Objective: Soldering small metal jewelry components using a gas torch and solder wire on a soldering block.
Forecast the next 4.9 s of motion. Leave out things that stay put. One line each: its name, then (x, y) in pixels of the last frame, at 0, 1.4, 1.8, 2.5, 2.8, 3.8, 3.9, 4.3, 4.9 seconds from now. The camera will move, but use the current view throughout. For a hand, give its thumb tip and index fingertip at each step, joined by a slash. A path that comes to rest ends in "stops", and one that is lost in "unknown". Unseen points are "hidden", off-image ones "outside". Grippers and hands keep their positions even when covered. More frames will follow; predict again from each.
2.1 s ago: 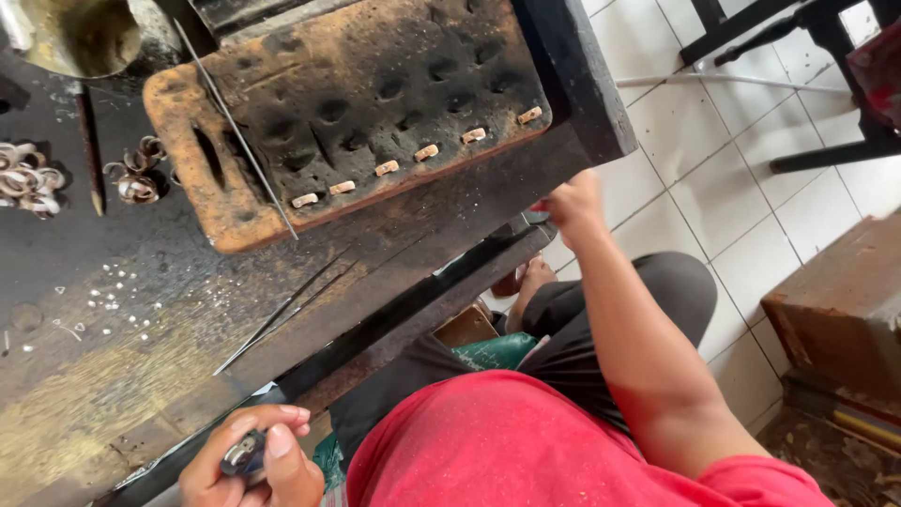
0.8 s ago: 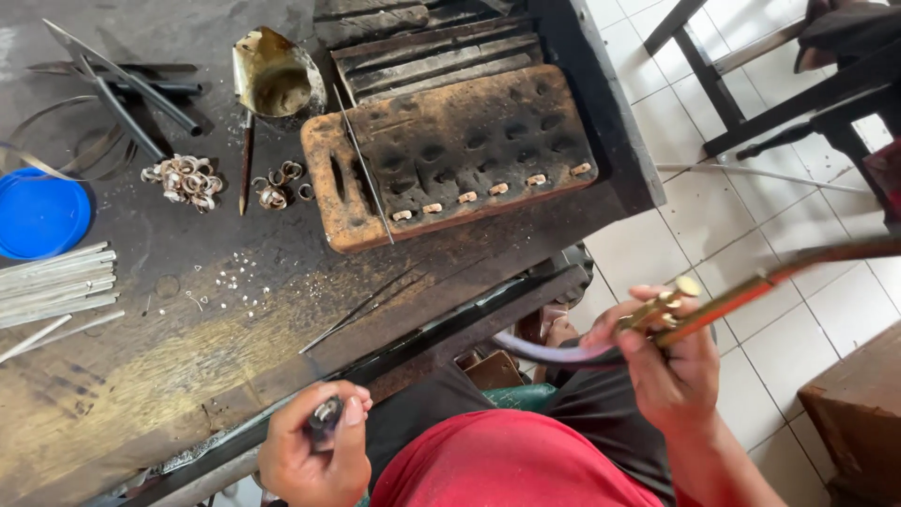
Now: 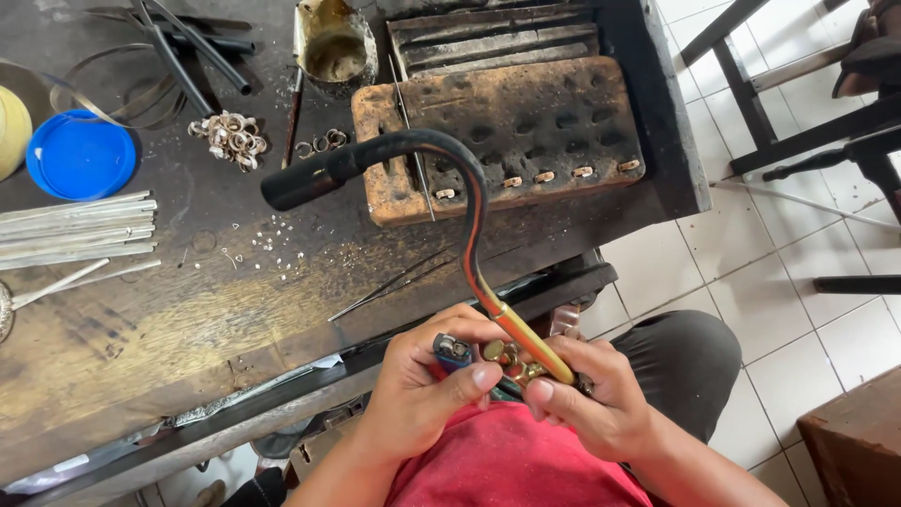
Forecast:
gas torch with curved black neck: (476, 232) (609, 290) (582, 298) (741, 210) (746, 200) (755, 205) (751, 205) (710, 219) (661, 236)
blue lighter: (452, 355) (420, 291) (429, 289) (205, 347) (185, 312) (174, 322) stops
thin solder wire: (414, 148) (414, 148) (414, 148) (414, 148) (414, 148) (416, 137) (415, 144) (379, 296) (385, 324)
left hand: (496, 368)/(511, 339) (383, 257)/(459, 271) (380, 232)/(473, 277) (248, 354)/(236, 318) (187, 339)/(163, 282) (430, 217)/(435, 209) (427, 237)/(440, 219) (350, 400)/(331, 384) (354, 355)/(341, 351)
right hand: (530, 384)/(519, 372) (567, 384)/(561, 380) (558, 391)/(557, 380) (643, 330)/(641, 302) (643, 306)/(638, 280) (649, 302)/(645, 278) (649, 302)/(647, 278) (681, 326)/(676, 290) (661, 342)/(670, 331)

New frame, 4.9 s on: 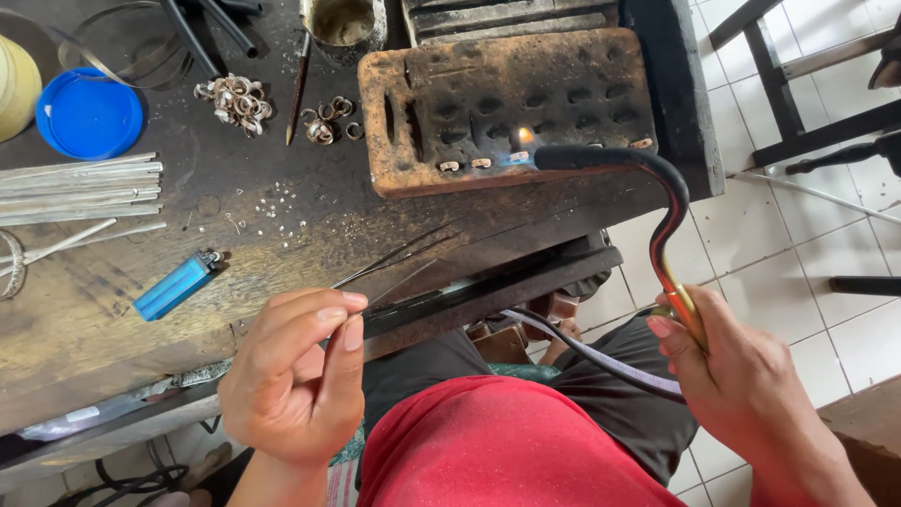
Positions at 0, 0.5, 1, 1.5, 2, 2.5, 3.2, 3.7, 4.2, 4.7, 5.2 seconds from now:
gas torch with curved black neck: (672, 221) (686, 222) (690, 244) (705, 252) (688, 260) (690, 269) (680, 272) (710, 266) (738, 266) (694, 270) (691, 270)
thin solder wire: (383, 296) (420, 257) (431, 237) (422, 234) (431, 235) stops
left hand: (348, 323)/(335, 318) (401, 288)/(403, 273) (411, 267)/(410, 256) (399, 261)/(404, 251) (407, 265)/(416, 250) stops
right hand: (663, 329)/(673, 319) (663, 330)/(662, 322) (658, 340)/(657, 322) (662, 345)/(662, 327) (650, 354)/(653, 343) (643, 360)/(650, 352) (644, 366)/(652, 353) (655, 362)/(660, 345) (662, 361)/(674, 340) (644, 363)/(646, 349) (646, 365)/(652, 349)

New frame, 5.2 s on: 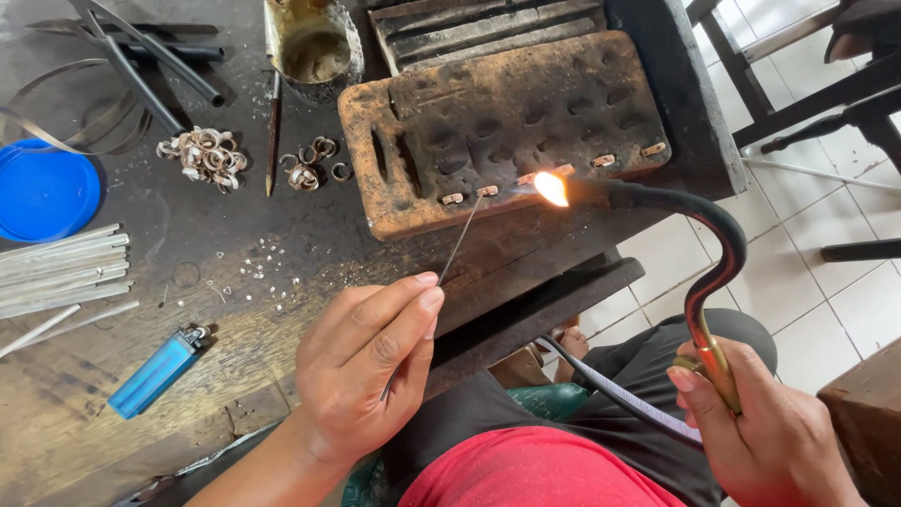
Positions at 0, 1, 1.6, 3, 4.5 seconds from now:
gas torch with curved black neck: (722, 272) (745, 267) (760, 266) (736, 272) (797, 257)
right hand: (691, 382)/(693, 362) (697, 377)/(701, 355) (706, 378)/(708, 357) (697, 382)/(700, 360) (721, 364)/(717, 366)

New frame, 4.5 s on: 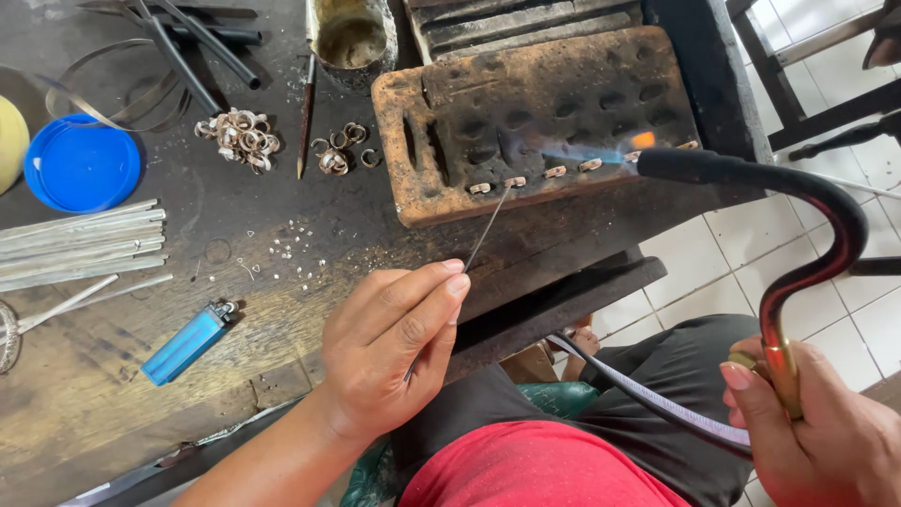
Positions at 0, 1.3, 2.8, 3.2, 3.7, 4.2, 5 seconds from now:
gas torch with curved black neck: (828, 263) (768, 280) (733, 230) (762, 259) (771, 264) (752, 270) (781, 261)
left hand: (452, 304)/(466, 287) (451, 306)/(467, 285) (455, 316)/(458, 298) (452, 315)/(454, 297) (470, 314)/(472, 297) stops
right hand: (742, 368)/(737, 370) (717, 381)/(720, 362) (718, 354)/(717, 347) (730, 377)/(742, 383) (729, 377)/(727, 363) (719, 379)/(725, 373) (730, 374)/(729, 364)

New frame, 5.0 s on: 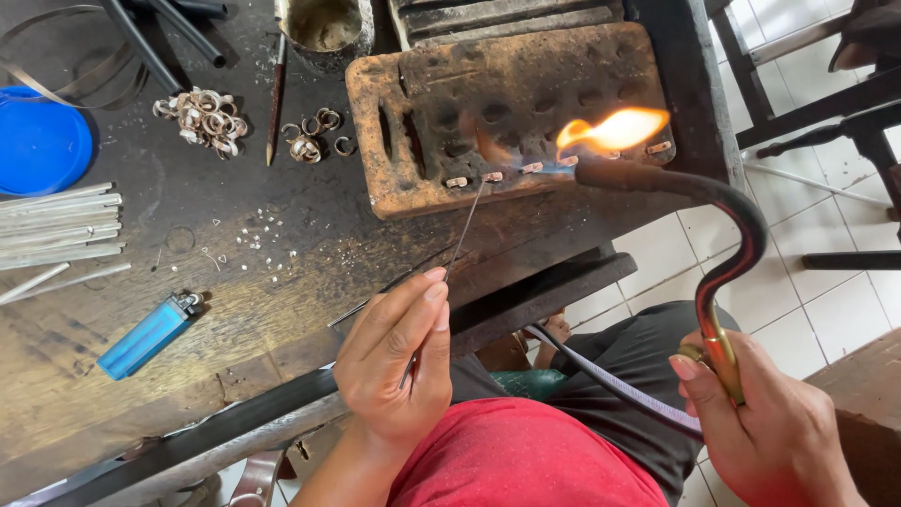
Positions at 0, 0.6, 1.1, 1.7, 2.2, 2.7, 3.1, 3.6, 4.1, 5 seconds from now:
gas torch with curved black neck: (742, 261) (718, 275) (733, 273) (767, 270) (726, 275) (755, 269) (708, 277) (736, 268) (722, 268) (714, 260)
right hand: (691, 367)/(690, 358) (678, 373)/(679, 357) (684, 372)/(685, 359) (698, 367)/(699, 353) (681, 371)/(678, 355) (688, 367)/(691, 352) (667, 373)/(669, 354) (679, 367)/(681, 351) (673, 365)/(673, 354) (672, 360)/(673, 347)

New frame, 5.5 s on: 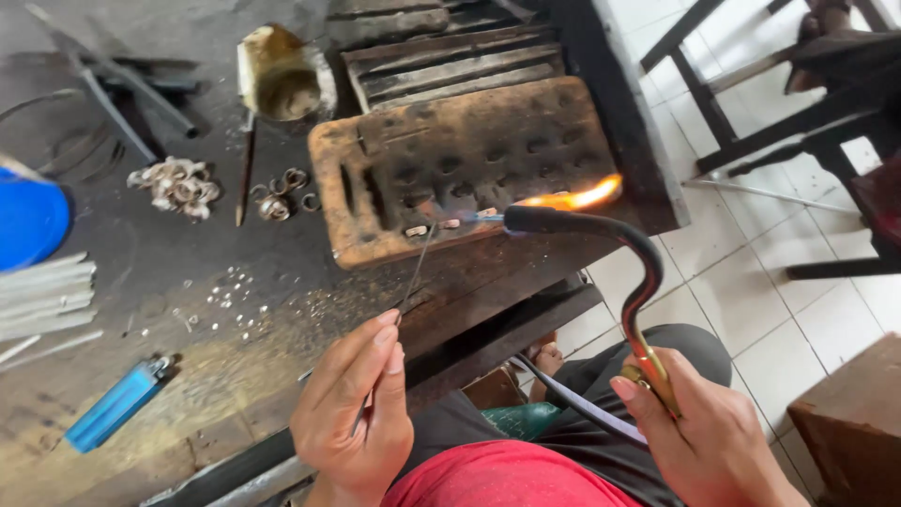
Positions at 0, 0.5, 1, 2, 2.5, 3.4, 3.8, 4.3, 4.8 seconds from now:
gas torch with curved black neck: (648, 287) (662, 285) (725, 281) (673, 292) stops
left hand: (397, 349)/(394, 337) (397, 349)/(398, 336) (399, 352)/(400, 339) (408, 347)/(406, 335) stops
right hand: (628, 390)/(643, 383) (634, 387)/(641, 385) (658, 386)/(666, 382) (632, 391)/(638, 381) stops

